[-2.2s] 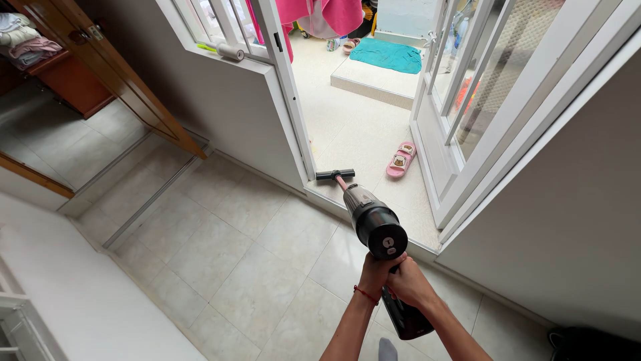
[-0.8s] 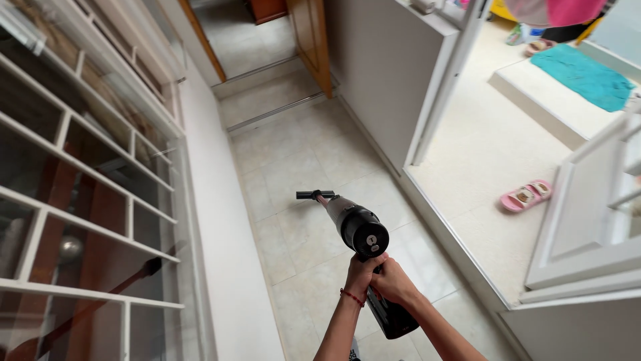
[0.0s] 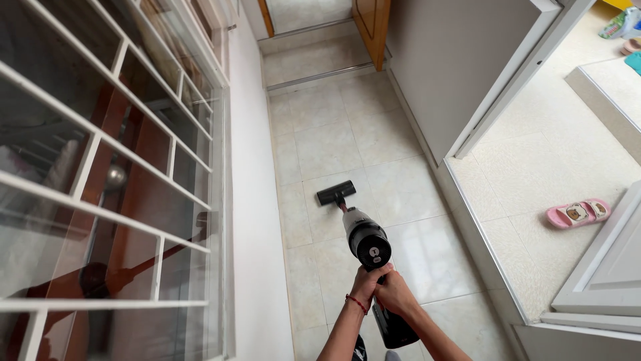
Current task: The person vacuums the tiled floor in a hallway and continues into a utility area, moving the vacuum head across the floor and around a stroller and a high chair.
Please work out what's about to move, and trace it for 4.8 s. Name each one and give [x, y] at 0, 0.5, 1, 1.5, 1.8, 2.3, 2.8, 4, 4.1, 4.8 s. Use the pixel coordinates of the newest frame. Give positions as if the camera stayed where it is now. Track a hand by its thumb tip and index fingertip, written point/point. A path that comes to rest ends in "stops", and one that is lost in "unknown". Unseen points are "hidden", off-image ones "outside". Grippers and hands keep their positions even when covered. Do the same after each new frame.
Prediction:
black and red cordless stick vacuum: [362, 231] [367, 237] [355, 248] [345, 268] [349, 275] [358, 264] [362, 267] [387, 338] [387, 343] outside
left hand: [388, 267]/[389, 266] [391, 269]/[383, 265] [381, 281]/[374, 279] [370, 308]/[364, 300] [375, 315]/[367, 304] [383, 299]/[378, 296] [388, 300]/[382, 295] outside outside outside
right hand: [371, 286]/[376, 289] [372, 284]/[372, 284] [360, 296]/[361, 299] [344, 321]/[346, 325] [350, 330]/[350, 332] [361, 317]/[361, 319] [368, 320]/[368, 321] outside outside outside

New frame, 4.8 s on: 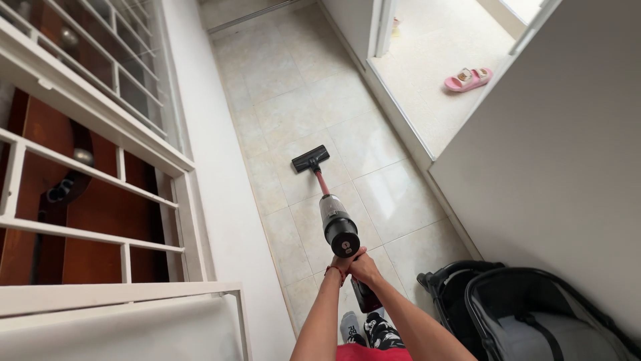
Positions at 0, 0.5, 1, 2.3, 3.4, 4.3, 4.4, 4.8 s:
black and red cordless stick vacuum: [337, 221] [342, 230] [346, 237] [348, 263] [361, 351] outside stops
left hand: [364, 248]/[359, 250] [368, 261]/[360, 255] [372, 273]/[363, 269] [378, 295]/[370, 295] outside outside outside outside
right hand: [347, 264]/[351, 270] [347, 278]/[348, 280] [353, 294]/[352, 294] [358, 317]/[360, 320] outside outside outside outside

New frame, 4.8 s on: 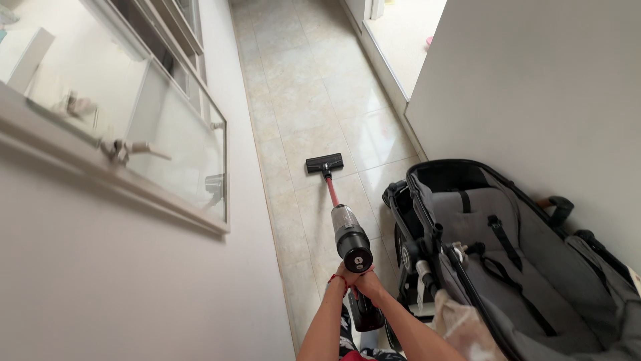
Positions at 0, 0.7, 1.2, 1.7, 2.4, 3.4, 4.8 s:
black and red cordless stick vacuum: [348, 231] [344, 192] [346, 205] [352, 241] [364, 266] [373, 315] outside
left hand: [373, 267]/[365, 261] [367, 224]/[359, 221] [369, 238]/[360, 235] [379, 275]/[374, 267] [389, 307]/[381, 296] [401, 360]/[388, 346] outside
right hand: [349, 279]/[350, 282] [344, 230]/[345, 233] [347, 245]/[346, 249] [352, 287]/[353, 292] [363, 314]/[363, 321] outside outside

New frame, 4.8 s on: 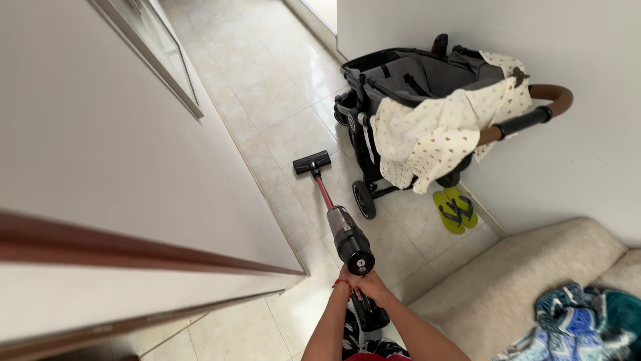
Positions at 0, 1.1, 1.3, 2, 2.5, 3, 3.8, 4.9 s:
black and red cordless stick vacuum: [347, 234] [334, 301] [332, 320] outside outside outside outside outside
left hand: [374, 266]/[365, 260] [358, 346]/[350, 332] outside/[347, 349] outside outside outside outside outside
right hand: [350, 282]/[354, 286] outside outside outside outside outside outside outside

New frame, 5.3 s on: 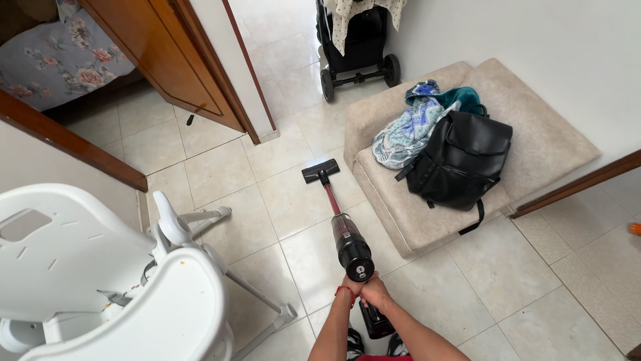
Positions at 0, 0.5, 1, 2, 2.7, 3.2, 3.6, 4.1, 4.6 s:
black and red cordless stick vacuum: [349, 241] [385, 270] [406, 302] [404, 301] [409, 295] [425, 335] [444, 359] outside outside
left hand: [378, 273]/[371, 269] [421, 310]/[413, 305] [443, 348]/[432, 339] [445, 346]/[434, 335] [451, 336]/[436, 332] outside outside outside outside
right hand: [360, 287]/[360, 293] [397, 318]/[398, 324] [419, 359]/outside [419, 356]/outside [430, 345]/[434, 354] outside outside outside outside

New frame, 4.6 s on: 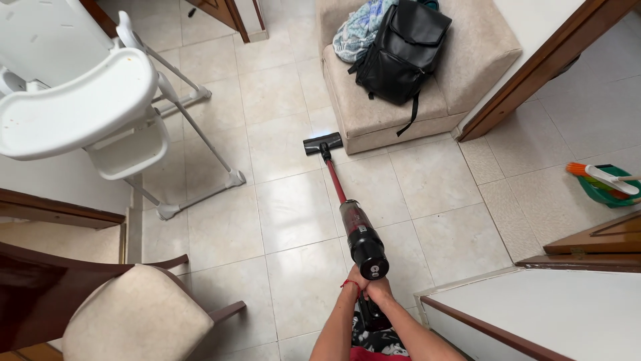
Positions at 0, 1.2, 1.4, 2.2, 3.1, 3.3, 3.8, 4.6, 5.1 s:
black and red cordless stick vacuum: [360, 232] [371, 262] [367, 258] [340, 200] [315, 130] [308, 119] [282, 88] [253, 38] [249, 16]
left hand: [377, 266]/[375, 264] [391, 297]/[388, 292] [392, 294]/[386, 286] [361, 232]/[358, 230] [336, 156]/[331, 154] [333, 144]/[328, 144] [305, 109]/[302, 114] [274, 58]/[272, 69] [271, 34]/[268, 43]
right hand: [366, 281]/[365, 287] [381, 312]/[381, 318] [382, 310]/[383, 318] [349, 245]/[348, 249] [324, 161]/[322, 167] [318, 148]/[317, 150] [291, 114]/[293, 114] [260, 59]/[260, 63] [255, 32]/[256, 36]

